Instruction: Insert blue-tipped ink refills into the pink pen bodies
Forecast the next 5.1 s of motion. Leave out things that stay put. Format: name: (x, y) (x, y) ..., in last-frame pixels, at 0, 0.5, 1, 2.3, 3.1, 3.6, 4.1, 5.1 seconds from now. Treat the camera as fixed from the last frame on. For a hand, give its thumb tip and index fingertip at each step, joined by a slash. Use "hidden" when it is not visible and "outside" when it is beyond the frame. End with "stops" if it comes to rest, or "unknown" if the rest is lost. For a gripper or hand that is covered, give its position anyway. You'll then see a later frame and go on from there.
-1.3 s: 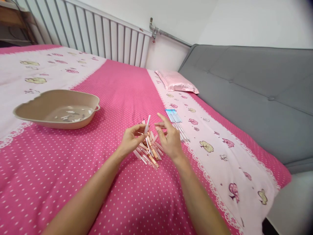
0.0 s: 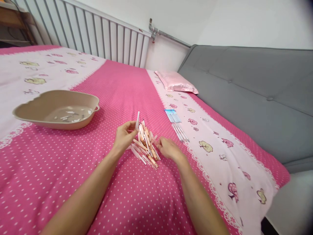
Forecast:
pink pen grip section with white refill: (137, 125) (140, 127) (144, 130) (149, 135) (149, 137) (150, 137) (151, 137) (156, 138)
translucent pink pen barrel: (156, 144) (158, 135) (162, 124) (166, 122) (161, 127) (161, 127) (161, 128) (163, 124)
left hand: (139, 130)/(140, 125) (141, 132)/(143, 127) (147, 133)/(147, 130) (151, 136)/(152, 135) (152, 137)/(154, 137) (151, 137)/(153, 136) (152, 138)/(155, 136) (157, 144)/(158, 137)
right hand: (158, 144)/(159, 145) (162, 135)/(160, 134) (164, 125)/(166, 124) (173, 119)/(172, 115) (166, 122)/(164, 119) (166, 122)/(164, 119) (165, 123)/(163, 120) (157, 128)/(158, 120)

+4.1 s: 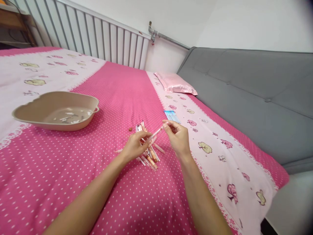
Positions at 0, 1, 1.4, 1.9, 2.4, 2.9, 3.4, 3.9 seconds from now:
left hand: (151, 139)/(154, 138) (156, 145)/(157, 138) (156, 144)/(156, 142) (157, 143)/(156, 143) (157, 143)/(158, 142) (155, 143)/(158, 144) (157, 145)/(157, 143) (157, 146)/(157, 143)
right hand: (164, 124)/(163, 121) (157, 129)/(158, 122) (156, 129)/(158, 124) (155, 130)/(157, 127) (157, 129)/(159, 121) (157, 131)/(159, 120) (155, 131)/(158, 122) (154, 132)/(158, 124)

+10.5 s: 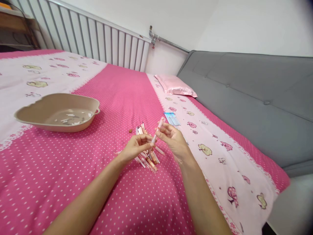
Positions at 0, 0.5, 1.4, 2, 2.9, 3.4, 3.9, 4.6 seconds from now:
left hand: (156, 145)/(156, 143) (156, 145)/(156, 143) (156, 145)/(156, 143) (156, 145)/(156, 143) (155, 144)/(157, 144) (155, 144)/(157, 145) (156, 145)/(156, 147) (156, 149)/(148, 147)
right hand: (156, 133)/(158, 124) (156, 134)/(157, 122) (156, 131)/(157, 123) (154, 134)/(156, 124) (156, 132)/(155, 122) (155, 133)/(155, 125) (154, 134)/(156, 126) (150, 136)/(153, 129)

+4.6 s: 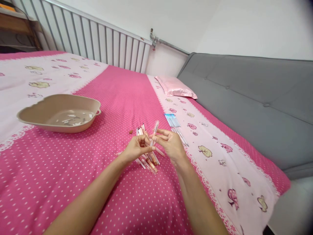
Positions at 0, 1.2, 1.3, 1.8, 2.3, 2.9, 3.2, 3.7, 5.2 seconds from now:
pink pen grip section with white refill: (152, 143) (151, 143) (152, 144) (154, 146) (151, 144) (148, 136) (149, 136) (149, 136) (192, 140)
translucent pink pen barrel: (156, 129) (155, 128) (158, 130) (159, 135) (147, 128) (133, 125) (132, 126) (132, 127) (187, 132)
left hand: (157, 150)/(148, 148) (157, 150)/(149, 144) (157, 151)/(149, 146) (159, 152)/(155, 146) (154, 141)/(152, 138) (146, 132)/(143, 132) (146, 132)/(144, 132) (147, 133)/(144, 132) (150, 135)/(146, 134)
right hand: (151, 137)/(153, 130) (149, 136)/(150, 131) (151, 134)/(151, 130) (159, 127)/(156, 127) (151, 136)/(150, 129) (149, 142)/(150, 134) (151, 139)/(151, 138) (153, 139)/(152, 136) (195, 144)/(195, 143)

